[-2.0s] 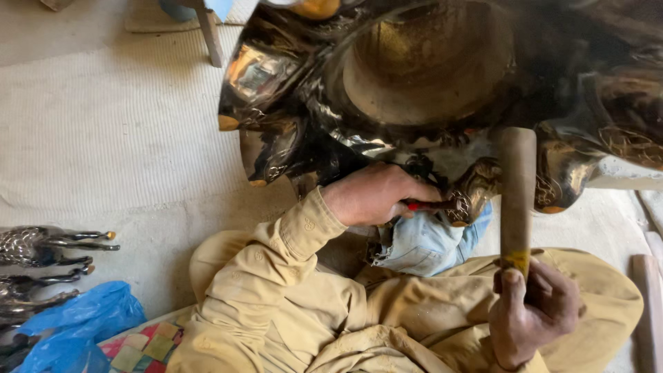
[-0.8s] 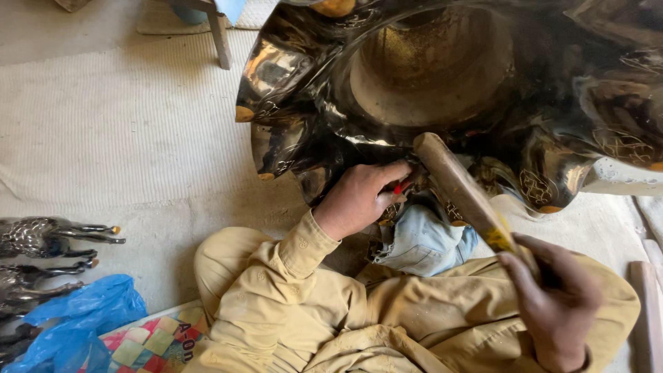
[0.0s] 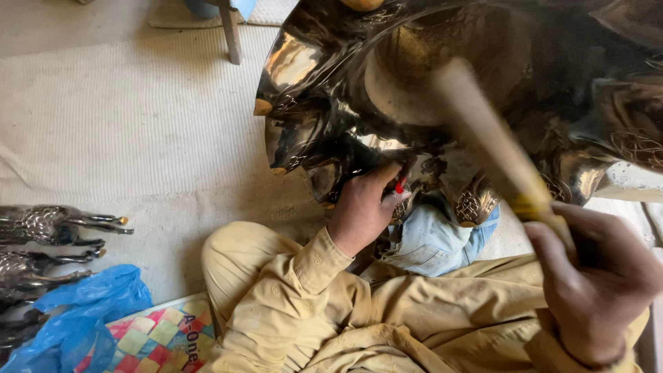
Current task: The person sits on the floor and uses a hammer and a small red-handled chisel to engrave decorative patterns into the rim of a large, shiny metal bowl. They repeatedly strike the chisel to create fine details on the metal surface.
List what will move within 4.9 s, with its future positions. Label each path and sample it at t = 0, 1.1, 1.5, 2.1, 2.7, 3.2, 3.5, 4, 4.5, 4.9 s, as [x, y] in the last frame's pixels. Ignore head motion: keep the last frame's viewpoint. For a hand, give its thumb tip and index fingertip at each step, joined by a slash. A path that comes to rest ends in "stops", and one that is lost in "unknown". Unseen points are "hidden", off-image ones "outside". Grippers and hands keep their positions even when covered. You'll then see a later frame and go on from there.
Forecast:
wooden mallet stick with yellow handle: [502, 161] [534, 180] [544, 188] [536, 184] [516, 193] [527, 196] [499, 213] [506, 213] [501, 214] [518, 219]
small red-handled chisel: [401, 184] [444, 173] [446, 184] [432, 174] [434, 179] [441, 182] [444, 194] [444, 187] [445, 196] [441, 200]
left hand: [401, 192]/[405, 166] [440, 187]/[459, 158] [438, 196]/[468, 174] [430, 184]/[443, 155] [431, 192]/[447, 164] [437, 194]/[456, 171] [437, 203]/[466, 190] [434, 202]/[463, 176] [435, 207]/[464, 192] [429, 209]/[463, 198]
right hand: [527, 219]/[551, 203] [541, 228]/[544, 205] [539, 238]/[541, 220] [539, 240]/[544, 219] [520, 242]/[526, 220] [532, 244]/[541, 220] [501, 262]/[512, 242] [504, 261]/[511, 242] [497, 262]/[507, 241] [498, 264]/[507, 245]

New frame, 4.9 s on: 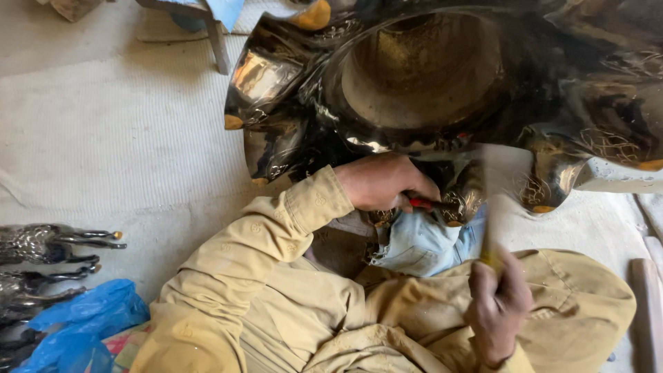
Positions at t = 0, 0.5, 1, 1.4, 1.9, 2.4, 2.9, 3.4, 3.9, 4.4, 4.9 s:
wooden mallet stick with yellow handle: [497, 218] [503, 198] [442, 164] [451, 168] [469, 158] [486, 153] [484, 151] [454, 174] [458, 173] [499, 157] [496, 167]
small red-handled chisel: [421, 203] [402, 184] [388, 177] [391, 174] [391, 172] [405, 165] [410, 172] [396, 177] [399, 179] [417, 178] [424, 180]
left hand: [409, 212]/[441, 200] [402, 193]/[410, 167] [392, 185]/[393, 162] [387, 181]/[394, 156] [400, 181]/[399, 152] [414, 176]/[408, 149] [420, 182]/[412, 161] [410, 181]/[396, 170] [412, 183]/[396, 179] [426, 186]/[421, 169] [429, 187]/[430, 164]
right hand: [480, 263]/[488, 244] [511, 249]/[519, 231] [473, 206]/[489, 178] [481, 209]/[495, 180] [485, 202]/[499, 178] [514, 206]/[537, 181] [514, 200]/[541, 174] [490, 214]/[510, 189] [495, 217]/[522, 194] [524, 201]/[555, 182] [524, 206]/[547, 189]

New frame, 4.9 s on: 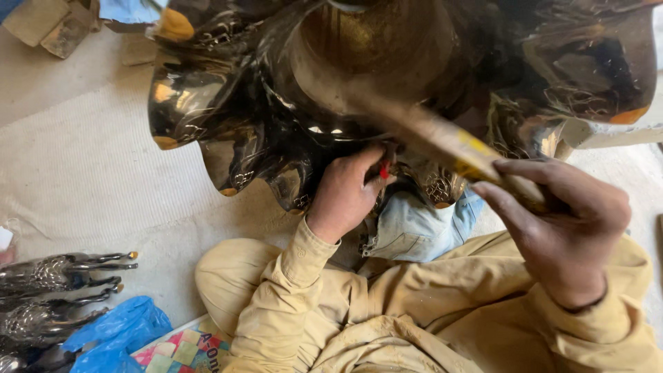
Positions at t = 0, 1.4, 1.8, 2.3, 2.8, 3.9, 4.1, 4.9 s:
wooden mallet stick with yellow handle: [445, 147] [431, 152] [441, 137] [428, 157] [412, 168] [406, 189] [417, 186] [474, 167]
small red-handled chisel: [385, 169] [366, 171] [377, 177] [379, 176] [360, 183] [373, 194] [376, 191] [396, 178]
left hand: [392, 175]/[389, 152] [380, 180]/[365, 161] [385, 183]/[383, 160] [382, 184]/[382, 157] [372, 185]/[358, 179] [380, 193]/[373, 181] [384, 195]/[376, 183] [403, 185]/[399, 161]
right hand: [479, 185]/[501, 164] [466, 196]/[487, 172] [473, 185]/[497, 168] [459, 194]/[475, 173] [451, 216]/[475, 195] [454, 228]/[472, 208] [457, 233]/[469, 211] [504, 214]/[527, 196]

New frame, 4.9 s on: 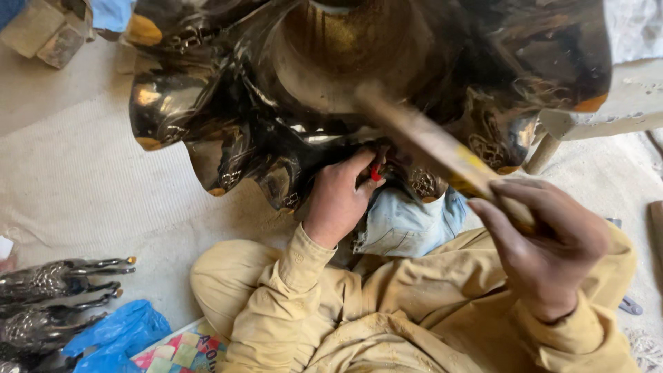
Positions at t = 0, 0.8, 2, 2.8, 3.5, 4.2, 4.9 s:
wooden mallet stick with yellow handle: [445, 157] [447, 165] [371, 287] [371, 287] [371, 287] [371, 287] [359, 286]
small red-handled chisel: [376, 172] [386, 179] [73, 222] [168, 193] [210, 206] [203, 222] [200, 260]
large shiny fluted metal bowl: [357, 70] [357, 70] [357, 70] [340, 57] [362, 67] [346, 67] [347, 62]
left hand: [383, 179]/[378, 156] [383, 184]/[390, 167] [92, 205]/[117, 191] [182, 193]/[197, 182] [224, 207]/[235, 196] [215, 221]/[225, 210] [201, 258]/[204, 240]
right hand: [474, 201]/[495, 183] [473, 203]/[488, 190] [460, 234]/[473, 222] [459, 123]/[471, 121] [485, 139]/[512, 109] [440, 218]/[514, 166] [389, 310]/[385, 299]

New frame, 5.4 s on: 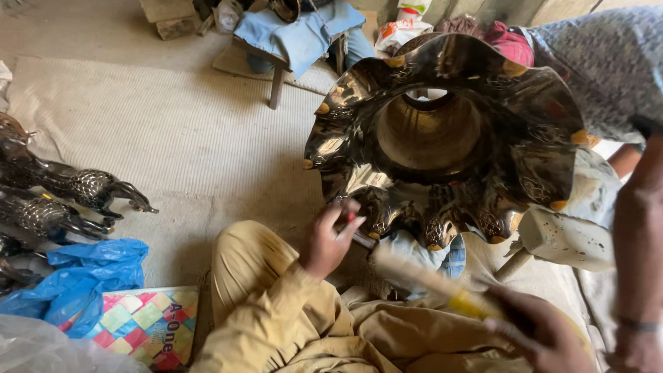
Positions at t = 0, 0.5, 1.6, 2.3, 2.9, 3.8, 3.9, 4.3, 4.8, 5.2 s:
wooden mallet stick with yellow handle: [445, 292] [450, 163] [451, 192] [468, 189] [457, 198] [470, 213] [472, 215] [468, 225] [462, 223] [435, 224]
small red-handled chisel: [350, 216] [398, 182] [406, 186] [406, 188] [403, 191] [402, 192] [401, 194] [396, 192] [391, 195] [390, 195]
left hand: [361, 219]/[355, 208] [402, 194]/[406, 164] [405, 194]/[418, 177] [403, 200]/[418, 179] [401, 201]/[416, 183] [398, 201]/[414, 184] [398, 201]/[414, 185] [389, 193]/[412, 183] [390, 192]/[406, 188] [393, 195]/[406, 188]
right hand: [488, 317]/[483, 286] [454, 204]/[463, 184] [455, 220]/[466, 203] [466, 219]/[478, 211] [458, 228]/[471, 218] unknown

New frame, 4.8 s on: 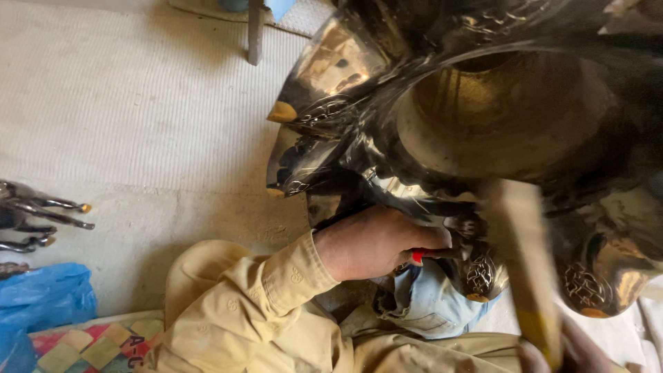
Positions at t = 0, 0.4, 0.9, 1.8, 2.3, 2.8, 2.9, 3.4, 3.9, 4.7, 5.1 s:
wooden mallet stick with yellow handle: [530, 275] [485, 273] [557, 267] [536, 241] [525, 266] [520, 268] [512, 269] [513, 273] [526, 271] [542, 248] [528, 260]
small red-handled chisel: [423, 256] [420, 258] [421, 232] [428, 234] [424, 235] [427, 245] [427, 245] [430, 248] [433, 254] [433, 238] [430, 240]
left hand: [420, 248]/[452, 246] [427, 256]/[452, 249] [426, 247]/[439, 215] [438, 242]/[430, 218] [439, 243]/[426, 221] [434, 249]/[431, 229] [433, 249]/[430, 230] [437, 253]/[436, 232] [439, 257]/[439, 238] [440, 250]/[448, 215] [436, 251]/[443, 217]
right hand: [520, 331]/[550, 297] [507, 333]/[542, 307] [541, 331]/[577, 298] [573, 313]/[604, 283] [568, 331]/[594, 307] [556, 335]/[599, 310] [554, 337]/[590, 311] [558, 335]/[591, 313] [563, 346]/[610, 326] [571, 317]/[611, 297] [568, 318]/[605, 301]

